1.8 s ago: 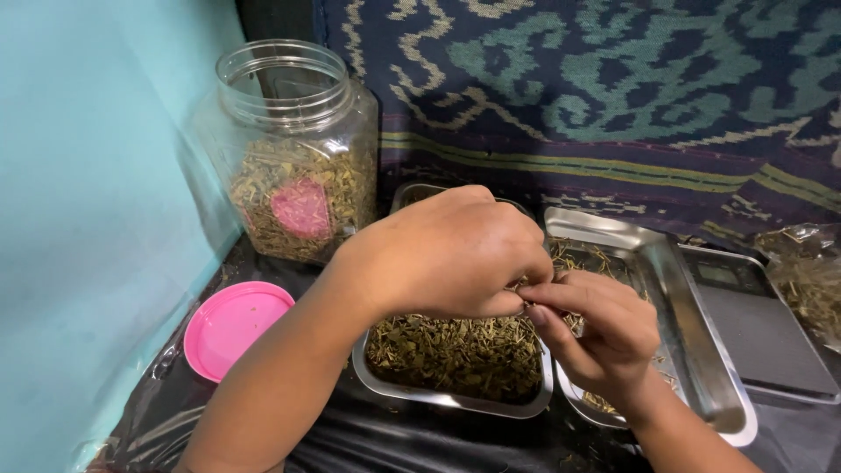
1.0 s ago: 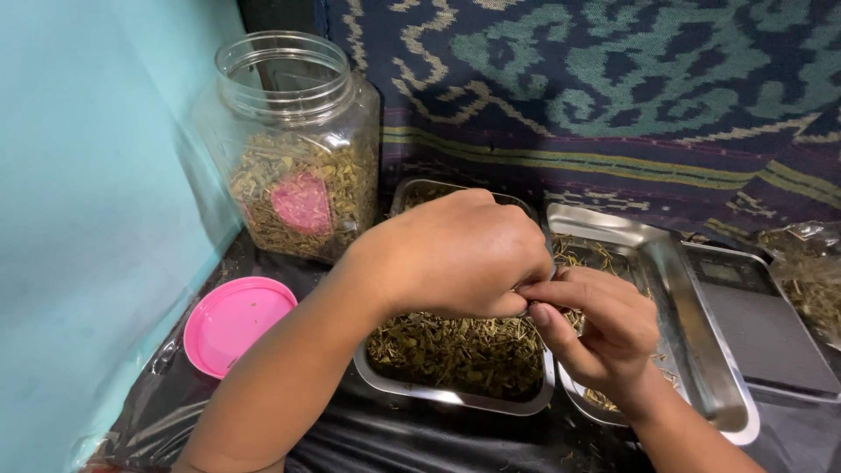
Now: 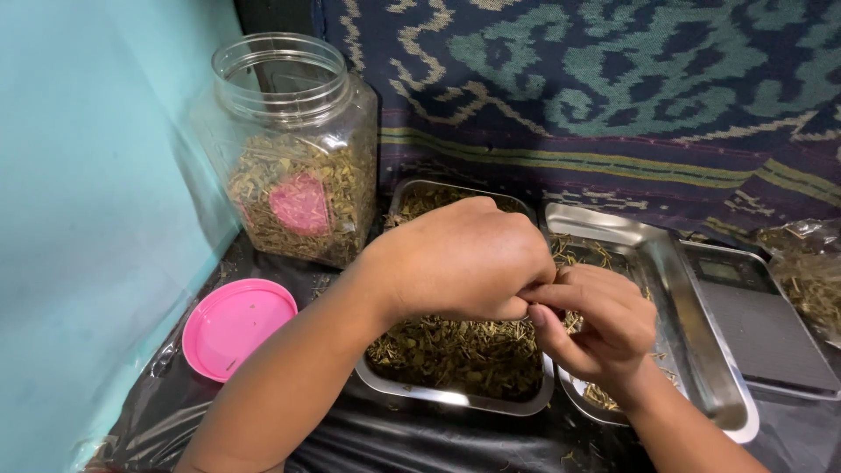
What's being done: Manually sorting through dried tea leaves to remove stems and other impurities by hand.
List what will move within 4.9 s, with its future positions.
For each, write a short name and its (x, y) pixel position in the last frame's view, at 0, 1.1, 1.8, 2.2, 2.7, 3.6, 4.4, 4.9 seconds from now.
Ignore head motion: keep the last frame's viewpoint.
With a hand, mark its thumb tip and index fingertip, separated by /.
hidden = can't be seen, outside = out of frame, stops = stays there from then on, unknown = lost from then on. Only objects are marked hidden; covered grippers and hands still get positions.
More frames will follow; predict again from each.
left hand: (524, 302)/(502, 304) (527, 302)/(505, 303) (519, 296)/(507, 302) (515, 293)/(514, 293) (517, 294)/(513, 283) (507, 302)/(518, 284) (513, 302)/(523, 277) (511, 299)/(526, 273)
right hand: (531, 305)/(527, 296) (527, 304)/(524, 298) (524, 298)/(514, 287) (523, 295)/(515, 284) (520, 291)/(516, 282) (511, 297)/(505, 288) (512, 301)/(506, 289) (515, 302)/(509, 292)

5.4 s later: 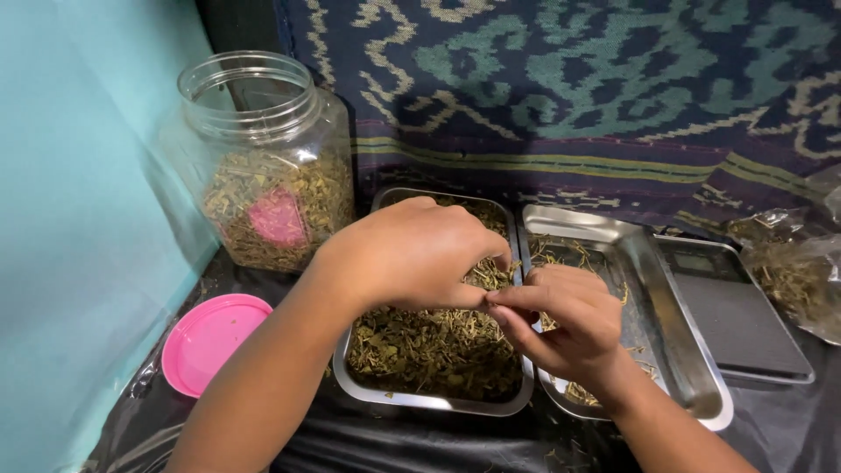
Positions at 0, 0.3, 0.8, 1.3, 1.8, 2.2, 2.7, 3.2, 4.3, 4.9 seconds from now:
small dried tea stem: (488, 304) (490, 297) (489, 296) (491, 298) (491, 299) (494, 298) (488, 303) (479, 309) (480, 317) (479, 319)
left hand: (485, 294)/(499, 260) (493, 297)/(490, 264) (491, 299)/(492, 269) (490, 298)/(491, 273) (487, 302)/(494, 276) (493, 305)/(501, 285) (490, 308)/(492, 295) (482, 315)/(495, 292) (475, 317)/(477, 290) (471, 317)/(484, 281)
right hand: (491, 307)/(484, 296) (494, 301)/(490, 290) (491, 297)/(488, 287) (491, 300)/(488, 288) (490, 301)/(488, 291) (495, 304)/(501, 290) (488, 307)/(491, 294) (479, 315)/(492, 306) (477, 321)/(490, 313) (473, 321)/(487, 313)

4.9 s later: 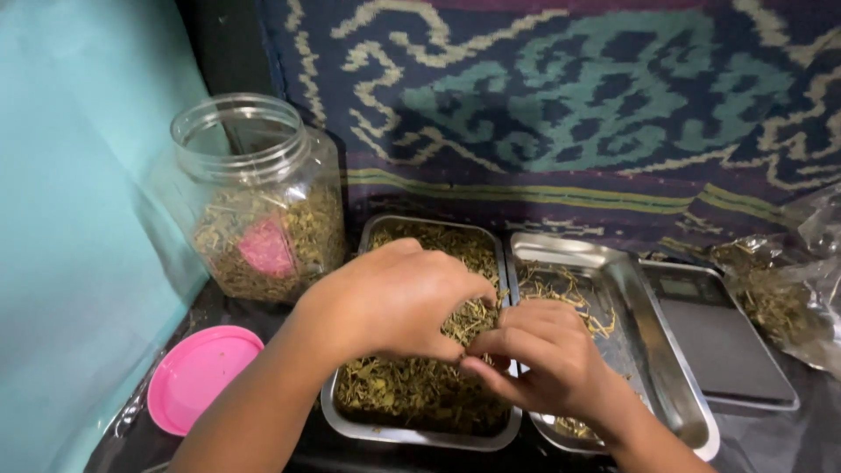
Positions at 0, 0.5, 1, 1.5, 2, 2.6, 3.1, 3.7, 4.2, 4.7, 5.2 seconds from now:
small dried tea stem: (465, 355) (488, 342) (512, 318) (564, 274) hidden hidden hidden hidden hidden hidden hidden
small dried tea leaf: hidden hidden hidden hidden hidden hidden hidden hidden hidden (288, 143) (256, 122)
left hand: (458, 351)/(471, 314) (474, 358)/(489, 292) (470, 344)/(489, 282) (467, 344)/(484, 279) (474, 349)/(485, 286) (418, 357)/(423, 322) (423, 355)/(419, 337) (402, 323)/(400, 322) (391, 283)/(377, 289) (279, 147)/(272, 148) (239, 125)/(246, 139)
right hand: (459, 360)/(473, 351) (482, 348)/(496, 342) (508, 324)/(521, 314) (572, 292)/(583, 282) (519, 334)/(517, 297) (491, 358)/(490, 318) (501, 352)/(496, 315) (479, 364)/(472, 329) (468, 374)/(457, 337) (464, 374)/(454, 334) (463, 373)/(447, 335)

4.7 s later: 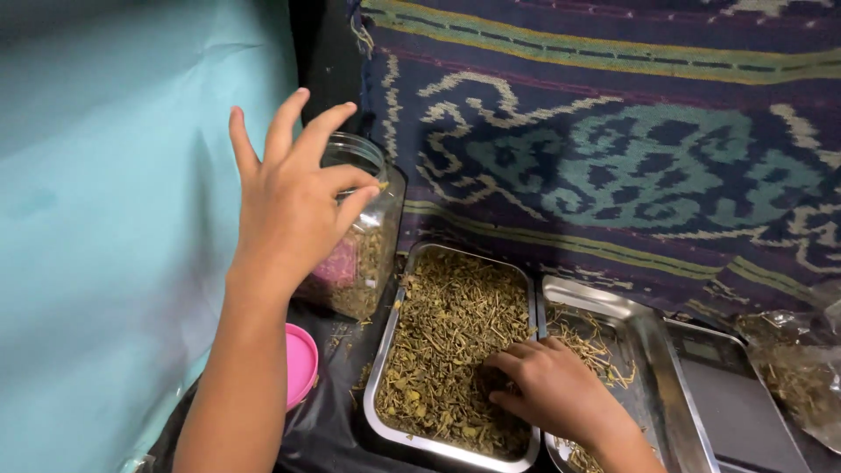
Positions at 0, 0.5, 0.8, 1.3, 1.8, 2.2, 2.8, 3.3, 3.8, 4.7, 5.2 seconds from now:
small dried tea leaf: (382, 185) (355, 162) (358, 174) hidden hidden hidden hidden hidden hidden hidden hidden
thin brown tea stem: hidden hidden hidden hidden hidden hidden hidden hidden hidden (506, 345) (542, 337)
left hand: (375, 187)/(370, 188) (342, 164)/(344, 174) (346, 172)/(346, 182) (443, 277)/(446, 247) (448, 310)/(455, 267) (452, 311)/(462, 269) (468, 341)/(474, 314) (468, 355)/(463, 348) (463, 319)/(446, 332) (496, 348)/(484, 336) (491, 345)/(488, 320)
right hand: (491, 401)/(484, 363) (489, 401)/(478, 363) (488, 401)/(479, 364) (492, 368)/(491, 364) (534, 351)/(532, 345) (550, 366)/(551, 344) (500, 393)/(501, 385) (507, 388)/(506, 385) (503, 383)/(508, 387) (499, 365)/(506, 349) (551, 343)/(553, 340)

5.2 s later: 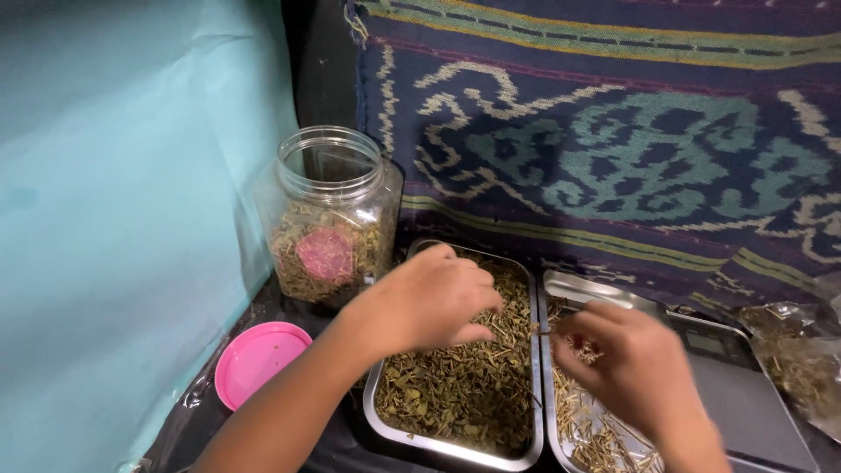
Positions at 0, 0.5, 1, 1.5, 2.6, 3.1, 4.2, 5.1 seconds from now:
left hand: (490, 342)/(487, 316) (463, 334)/(467, 294) (462, 331)/(459, 315) (470, 338)/(473, 302) (466, 340)/(468, 296) (467, 342)/(467, 301) (467, 344)/(469, 297) (467, 342)/(470, 293)
right hand: (552, 339)/(554, 336) (519, 349)/(531, 328) (505, 355)/(505, 339) (495, 362)/(502, 354) (594, 334)/(595, 302) (535, 387)/(549, 405) (517, 386)/(533, 400) (511, 370)/(504, 360)

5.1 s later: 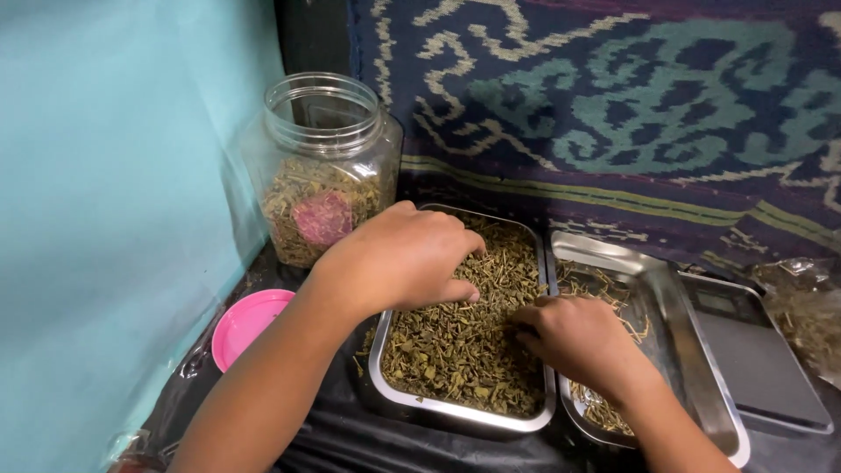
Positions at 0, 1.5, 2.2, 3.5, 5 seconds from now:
left hand: (478, 300)/(479, 250) (478, 303)/(476, 255) (477, 304)/(476, 252) (426, 278)/(414, 272) (402, 126)/(392, 92)
right hand: (520, 333)/(512, 323) (525, 344)/(531, 345) (622, 299)/(653, 319) (527, 343)/(527, 315) (521, 358)/(513, 323)

